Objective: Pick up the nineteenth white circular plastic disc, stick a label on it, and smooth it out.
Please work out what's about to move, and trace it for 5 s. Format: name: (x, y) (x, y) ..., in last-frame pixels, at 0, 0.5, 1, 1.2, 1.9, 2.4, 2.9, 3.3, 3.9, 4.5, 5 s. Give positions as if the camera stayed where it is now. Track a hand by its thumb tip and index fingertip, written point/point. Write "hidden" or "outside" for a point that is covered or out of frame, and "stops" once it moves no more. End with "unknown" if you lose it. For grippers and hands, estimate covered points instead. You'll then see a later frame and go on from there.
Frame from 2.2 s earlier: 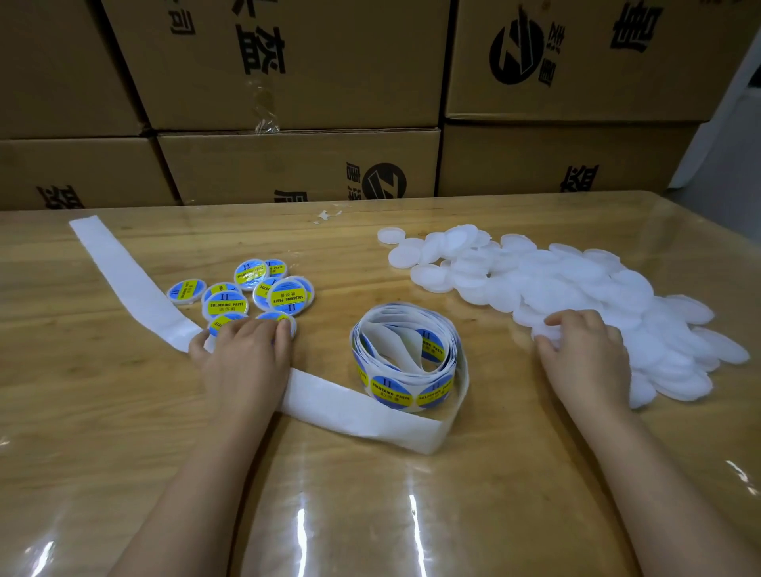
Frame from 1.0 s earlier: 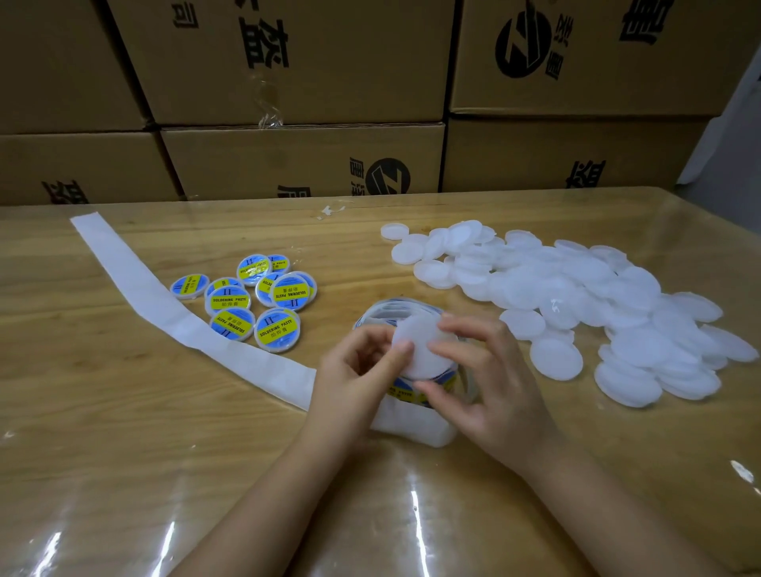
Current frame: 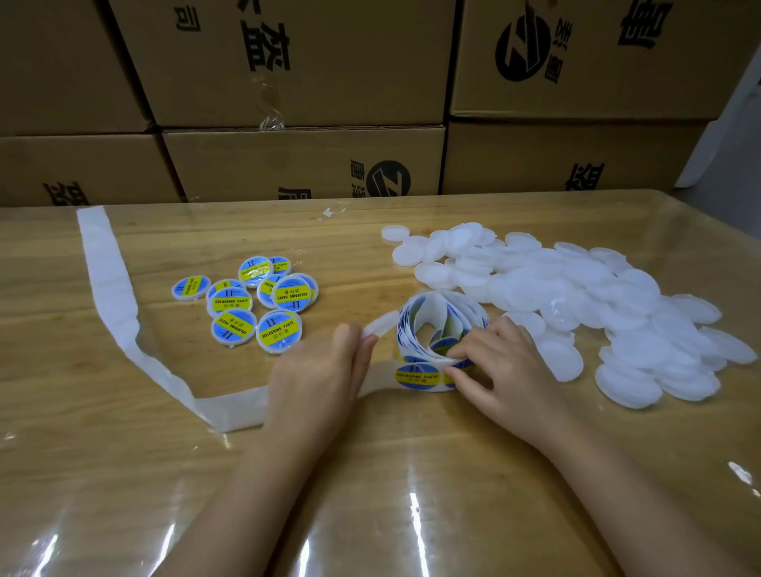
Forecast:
white plastic disc: (380, 325) (409, 335) (417, 340) (413, 339) (390, 331) (424, 350) (429, 353) (431, 357) (430, 361) (417, 347) (414, 348)
round blue and yellow label: (417, 376) (408, 404) (396, 422) (394, 424) (455, 328) (437, 350) (434, 356) (435, 359) (433, 361) (417, 347) (414, 348)
label roll with white backing strip: (441, 337) (437, 343) (439, 346) (439, 345) (431, 351) stops
left hand: (364, 325)/(347, 344) (398, 335)/(389, 350) (399, 340)/(400, 355) (399, 339)/(398, 354) (375, 335)/(383, 347) (411, 356)/(421, 357) (416, 359)/(429, 362) (417, 362)/(430, 361) (417, 362)/(431, 361) (409, 349)/(412, 357) (386, 342)/(402, 365)
right hand: (450, 369)/(452, 362) (420, 387)/(414, 374) (403, 391)/(401, 393) (399, 396)/(385, 387) (476, 322)/(479, 321) (454, 339)/(454, 335) (448, 343)/(447, 343) (449, 343)/(448, 341) (449, 349)/(446, 345) (466, 334)/(452, 303) (461, 342)/(434, 325)

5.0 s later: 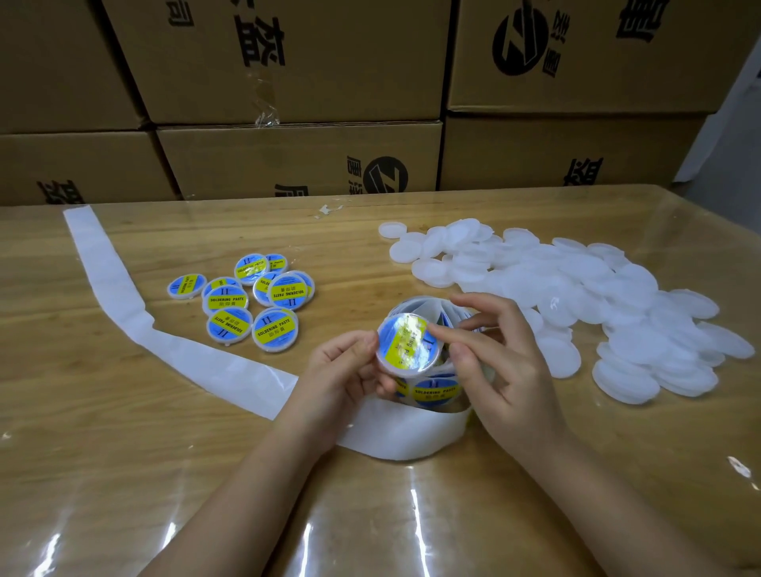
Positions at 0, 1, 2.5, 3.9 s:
white plastic disc: (409, 345) (410, 352) (384, 369) (377, 351)
round blue and yellow label: (409, 345) (411, 351) (385, 369) (378, 351)
left hand: (381, 340)/(397, 363) (381, 328)/(391, 368) (366, 325)/(377, 359) (355, 310)/(370, 346)
right hand: (456, 339)/(429, 322) (416, 367)/(387, 347) (440, 355)/(408, 334) (429, 369)/(396, 356)

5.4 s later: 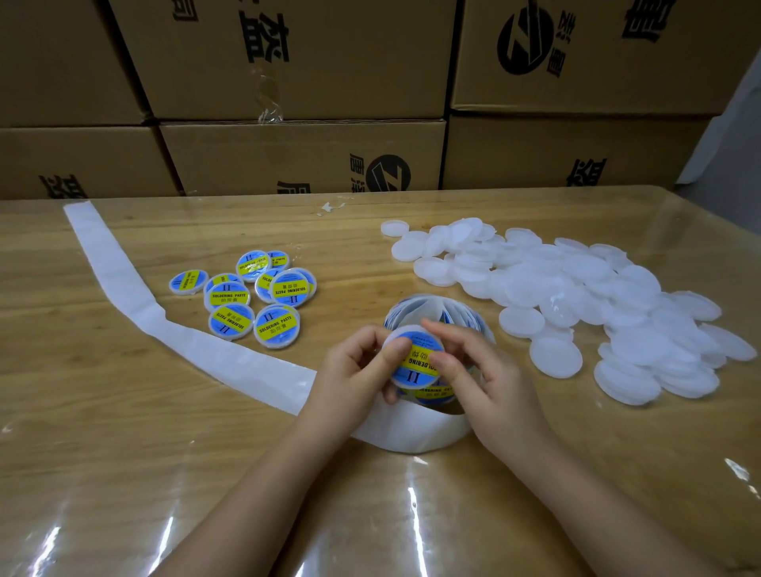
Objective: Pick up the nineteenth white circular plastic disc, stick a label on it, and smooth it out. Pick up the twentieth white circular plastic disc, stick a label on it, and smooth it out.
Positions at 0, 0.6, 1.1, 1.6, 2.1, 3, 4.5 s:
white plastic disc: (413, 357) (285, 309) (322, 311) stops
white plastic disc: (555, 356) (555, 356) (555, 356) (543, 361) (540, 341) (458, 391) (408, 334)
round blue and yellow label: (414, 358) (285, 309) (322, 310) stops
round blue and yellow label: hidden hidden hidden hidden (448, 388) hidden (404, 398)
left hand: (406, 340)/(406, 359) (272, 317)/(250, 294) (323, 335)/(321, 326) (472, 418)/(454, 384) (399, 401)/(416, 372) (407, 370)/(418, 366) (406, 339)/(416, 338)
right hand: (434, 352)/(420, 325) (494, 322)/(470, 300) (570, 321)/(548, 293) (519, 340)/(510, 305) (552, 331)/(543, 310) (447, 349)/(428, 348) (420, 374)/(418, 368)

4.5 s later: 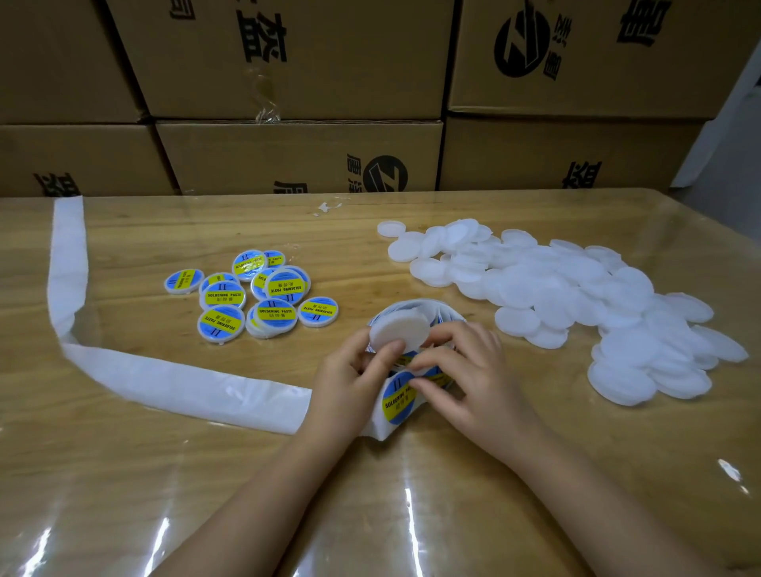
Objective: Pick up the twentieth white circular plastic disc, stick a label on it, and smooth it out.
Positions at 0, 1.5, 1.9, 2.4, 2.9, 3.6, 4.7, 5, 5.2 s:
white plastic disc: (400, 332) (365, 313) (393, 324) (414, 349) (412, 350) (411, 352) (400, 341) (413, 347) (417, 345)
round blue and yellow label: (398, 397) (452, 334) (472, 302) (421, 340) (414, 345) (413, 346) (398, 339) (410, 348) (415, 346)
left hand: (401, 339)/(411, 338) (355, 325)/(376, 347) (395, 342)/(407, 361) (410, 364)/(423, 373) (410, 362)/(427, 372) (410, 361)/(426, 372) (371, 326)/(399, 343) (399, 335)/(417, 348) (410, 362)/(413, 352)
right hand: (414, 374)/(413, 368) (463, 334)/(463, 333) (488, 308)/(498, 313) (449, 341)/(450, 346) (433, 351)/(433, 358) (433, 354)/(433, 361) (418, 368)/(402, 349) (415, 363)/(402, 322) (418, 364)/(406, 327)

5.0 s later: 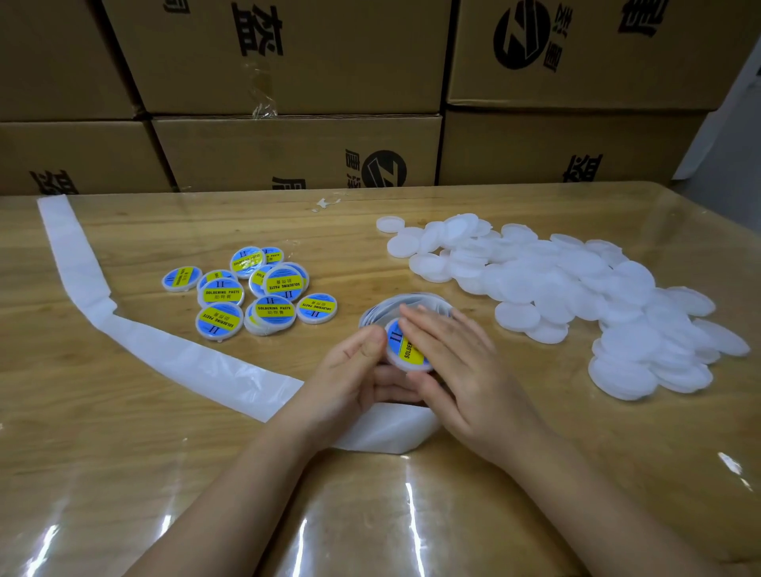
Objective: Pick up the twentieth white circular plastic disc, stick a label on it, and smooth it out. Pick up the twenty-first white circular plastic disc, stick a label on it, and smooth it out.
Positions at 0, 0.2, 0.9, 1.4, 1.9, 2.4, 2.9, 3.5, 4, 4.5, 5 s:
white plastic disc: (410, 344) (414, 342) (412, 352) (403, 353) (402, 362) (406, 372) (418, 364) (305, 310) (318, 323) (312, 309) (313, 309)
round blue and yellow label: (409, 344) (414, 342) (412, 352) (403, 353) (402, 362) (409, 372) (418, 364) (306, 309) (318, 323) (312, 308) (313, 307)
left hand: (398, 331)/(417, 344) (409, 359)/(413, 349) (397, 327)/(403, 356) (389, 315)/(398, 348) (406, 335)/(400, 354) (396, 333)/(395, 364) (429, 358)/(428, 347) (308, 316)/(307, 323) (297, 318)/(295, 303) (332, 331)/(326, 313) (450, 408)/(433, 389)
right hand: (414, 359)/(402, 318) (417, 360)/(405, 323) (436, 340)/(425, 333) (401, 375)/(406, 325) (417, 358)/(406, 332) (391, 390)/(407, 343) (436, 346)/(427, 335) (510, 305)/(492, 299) (539, 306)/(521, 297) (525, 335)/(530, 307) (523, 326)/(527, 302)

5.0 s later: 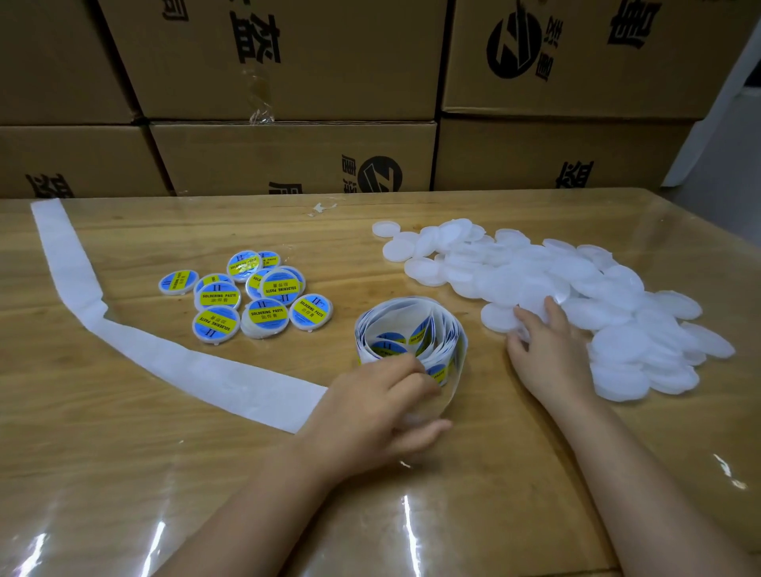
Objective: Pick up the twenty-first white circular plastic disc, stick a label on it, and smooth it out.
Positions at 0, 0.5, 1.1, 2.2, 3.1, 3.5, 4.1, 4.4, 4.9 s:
white plastic disc: (535, 314) (491, 302) (383, 340) (395, 329) (393, 340) (403, 339) (400, 339) (394, 335) (390, 333)
round blue and yellow label: hidden (432, 379) hidden (404, 384) (398, 402) (391, 418) (380, 426) (403, 363) (435, 321)
left hand: (444, 409)/(427, 391) (401, 383)/(417, 397) (379, 335)/(371, 357) (381, 325)/(365, 339) (385, 337)/(380, 347) (391, 340)/(390, 353) (389, 339)/(394, 347) (381, 339)/(385, 350) (379, 328)/(378, 347)
right hand: (516, 330)/(520, 305) (495, 310)/(488, 281) (443, 343)/(439, 369) (413, 369)/(413, 368) (400, 387)/(393, 381) (393, 395)/(388, 393) (388, 387)/(373, 392) (422, 352)/(409, 353) (455, 324)/(468, 301)

